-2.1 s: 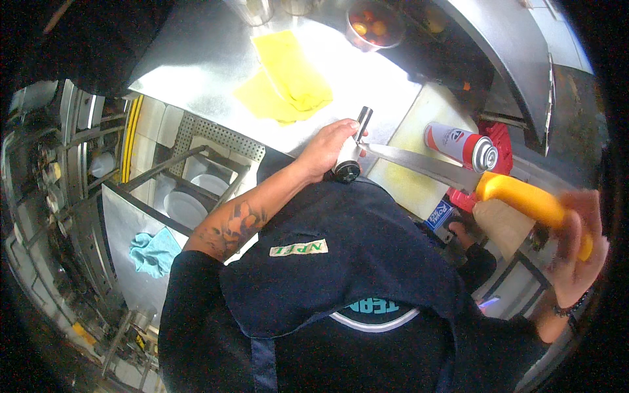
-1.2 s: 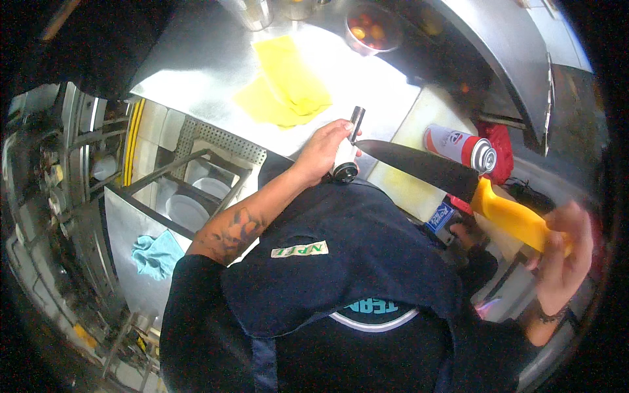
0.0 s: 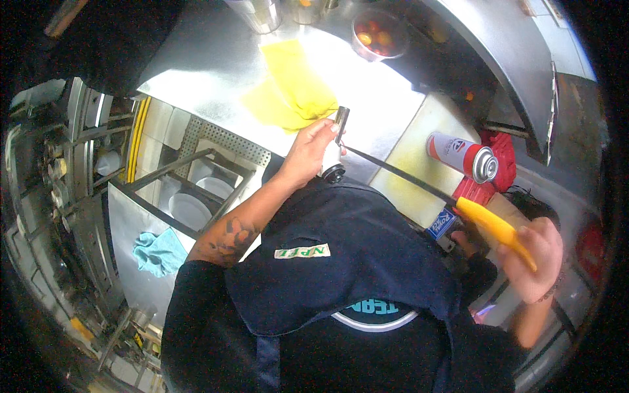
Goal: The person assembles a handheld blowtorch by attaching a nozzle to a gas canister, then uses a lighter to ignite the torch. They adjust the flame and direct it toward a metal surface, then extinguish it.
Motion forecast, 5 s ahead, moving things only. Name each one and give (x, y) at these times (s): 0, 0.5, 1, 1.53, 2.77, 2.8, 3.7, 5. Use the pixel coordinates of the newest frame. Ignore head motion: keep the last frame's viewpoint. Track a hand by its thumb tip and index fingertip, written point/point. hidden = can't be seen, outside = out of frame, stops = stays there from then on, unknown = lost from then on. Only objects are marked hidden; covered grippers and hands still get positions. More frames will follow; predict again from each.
yellow-handled chef's knife: (444, 197) (443, 180) (415, 174) (405, 174) (401, 176) (400, 175) (401, 173) (402, 182)
white blowtorch nozzle head: (332, 150) (319, 142) (295, 121) (294, 123) (307, 135) stops
left hand: (332, 126)/(341, 134) (318, 117)/(328, 127) (295, 95)/(304, 97) (294, 100)/(297, 97) (311, 116)/(312, 112) (311, 116)/(314, 113) (313, 113)/(314, 109) (315, 113)/(315, 108)
right hand: (504, 251)/(509, 244) (503, 216)/(509, 193) (472, 226)/(474, 199) (448, 216)/(450, 198) (427, 210)/(432, 188) (426, 209)/(431, 187) (426, 207)/(428, 183) (417, 202)/(422, 209)

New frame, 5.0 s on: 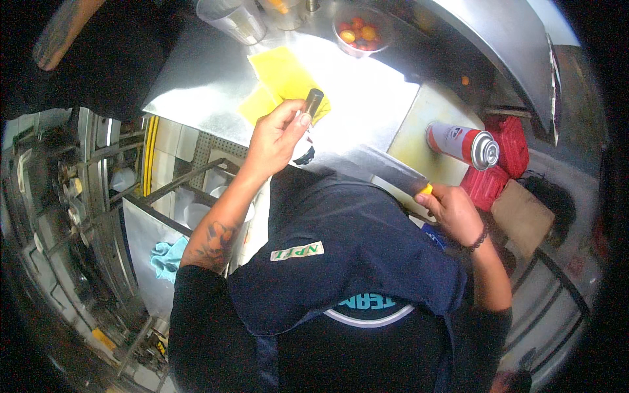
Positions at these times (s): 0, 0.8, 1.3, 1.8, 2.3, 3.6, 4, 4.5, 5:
yellow-handled chef's knife: (401, 177) (382, 120) (372, 97) stops
white blowtorch nozzle head: (304, 136) (308, 124) (377, 158) (460, 201) (468, 188) (518, 172) (500, 183) (490, 181) (489, 188)
red and white gas canister: (462, 143) (462, 143) (462, 143) (462, 143) (462, 143) (440, 179) (431, 182) (433, 175) (432, 162)
left hand: (307, 116)/(308, 111) (290, 96)/(310, 100) (391, 137)/(398, 132) (476, 183)/(473, 178) (463, 148)/(469, 126) (464, 208)/(460, 171) (445, 211)/(446, 176) (438, 196)/(447, 167) (441, 180)/(460, 166)
right hand: (418, 196)/(425, 203) (394, 149)/(403, 141) (384, 176)/(351, 148) (477, 222)/(420, 197) (495, 196)/(443, 184) (504, 193)/(507, 175) (485, 204)/(492, 182) (475, 186)/(474, 187) (479, 182)/(469, 184)

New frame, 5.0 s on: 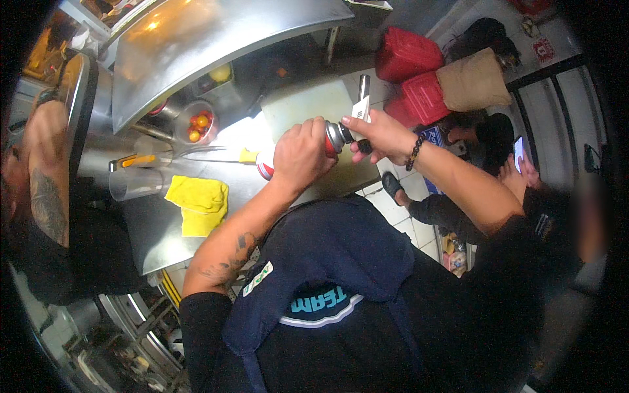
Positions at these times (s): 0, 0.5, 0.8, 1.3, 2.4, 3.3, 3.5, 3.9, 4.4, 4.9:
white blowtorch nozzle head: (361, 112) (340, 65) (331, 78) (326, 87) (340, 83) (331, 67) (341, 67) (352, 67) (359, 70) (336, 91)
red and white gas canister: (305, 149) (329, 113) (323, 111) (319, 118) (330, 114) (328, 130) (332, 146) (335, 152) (335, 140) (325, 125)
left hand: (326, 152)/(320, 129) (351, 118)/(321, 91) (347, 120)/(319, 93) (343, 124)/(315, 98) (348, 124)/(327, 94) (344, 120)/(331, 98) (346, 125)/(336, 109) (356, 126)/(344, 110) (362, 132)/(341, 101) (347, 133)/(320, 102)
right hand: (343, 121)/(347, 129) (349, 89)/(365, 97) (345, 102)/(355, 113) (345, 117)/(351, 131) (346, 112)/(348, 128) (343, 131)/(363, 119) (349, 133)/(369, 121) (356, 132)/(377, 119) (363, 99)/(384, 106) (351, 120)/(364, 125)

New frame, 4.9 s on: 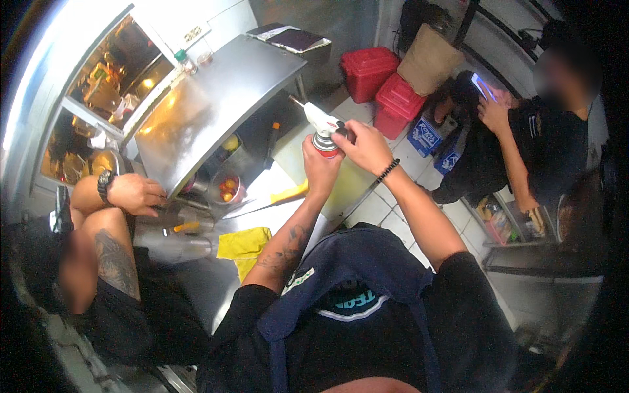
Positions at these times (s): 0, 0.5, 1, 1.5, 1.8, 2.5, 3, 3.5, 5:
white blowtorch nozzle head: (319, 119) (318, 131) (316, 134) (317, 134) (316, 135) (317, 134) (319, 133) (324, 131) (317, 134)
red and white gas canister: (324, 148) (333, 148) (333, 149) (333, 150) (333, 149) (333, 148) (334, 149) (327, 155) (323, 167)
left hand: (342, 147)/(313, 133) (350, 152)/(321, 140) (350, 152)/(321, 140) (349, 153)/(322, 139) (349, 153)/(322, 140) (349, 153)/(322, 139) (350, 154)/(323, 139) (340, 168)/(323, 139) (345, 251)/(339, 254)
right hand: (337, 132)/(349, 133) (349, 143)/(358, 140) (349, 142)/(359, 144) (350, 144)/(357, 137) (359, 138)/(348, 154) (349, 143)/(355, 149) (350, 147)/(357, 139) (409, 248)/(412, 248) (475, 104)/(450, 96)

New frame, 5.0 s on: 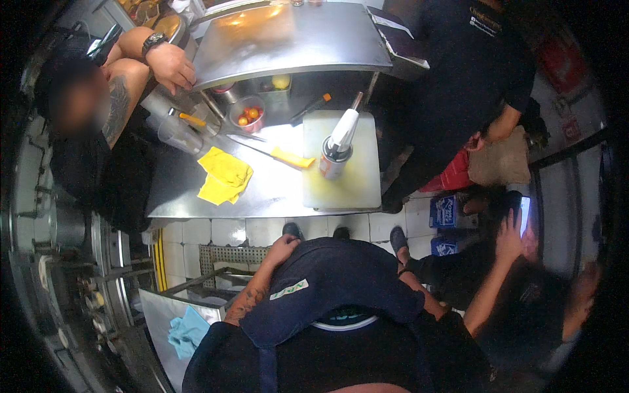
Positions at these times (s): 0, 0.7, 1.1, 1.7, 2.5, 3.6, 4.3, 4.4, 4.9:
white blowtorch nozzle head: (345, 128) (345, 128) (335, 128) (331, 128) (328, 127) (336, 134) (347, 135) (345, 135) (339, 132)
blue lighter: hidden hidden (412, 207) (362, 118) (362, 114) (355, 166) (394, 153) (391, 150) (370, 113)
left hand: (299, 241)/(294, 240) (327, 170)/(298, 137) (335, 159)/(325, 149) (334, 163)/(319, 142) (333, 164)/(319, 143) (332, 167)/(315, 146) (346, 177)/(335, 144) (344, 177)/(335, 144) (334, 176)/(332, 148)
right hand: (500, 225)/(486, 200) (464, 247)/(460, 234) (417, 211)/(412, 198) (353, 117)/(361, 126) (351, 114)/(358, 121) (340, 168)/(351, 166) (380, 150)/(384, 160) (378, 143)/(383, 154) (360, 110)/(368, 119)

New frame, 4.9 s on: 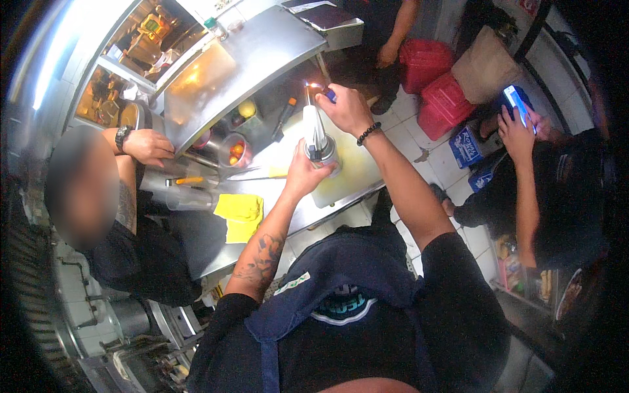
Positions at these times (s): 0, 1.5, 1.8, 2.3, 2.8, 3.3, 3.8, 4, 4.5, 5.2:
blue lighter: (328, 93) (347, 156) (361, 142) (335, 90) (336, 93) (336, 92) (337, 90) (337, 90) (338, 91) (350, 104)
left hand: (332, 167)/(317, 143) (334, 164)/(318, 135) (324, 162)/(296, 138) (315, 157)/(302, 156) (315, 159)/(302, 158) (312, 154)/(308, 162) (314, 156)/(308, 163) (314, 157)/(307, 165) (312, 156)/(310, 167) (311, 155)/(315, 167)
right hand: (316, 97)/(331, 100) (335, 152)/(325, 157) (357, 123)/(348, 130) (323, 90)/(330, 91) (325, 94)/(330, 91) (326, 93)/(331, 91) (327, 92)/(332, 88) (328, 93)/(333, 89) (328, 94)/(334, 89) (335, 107)/(347, 96)

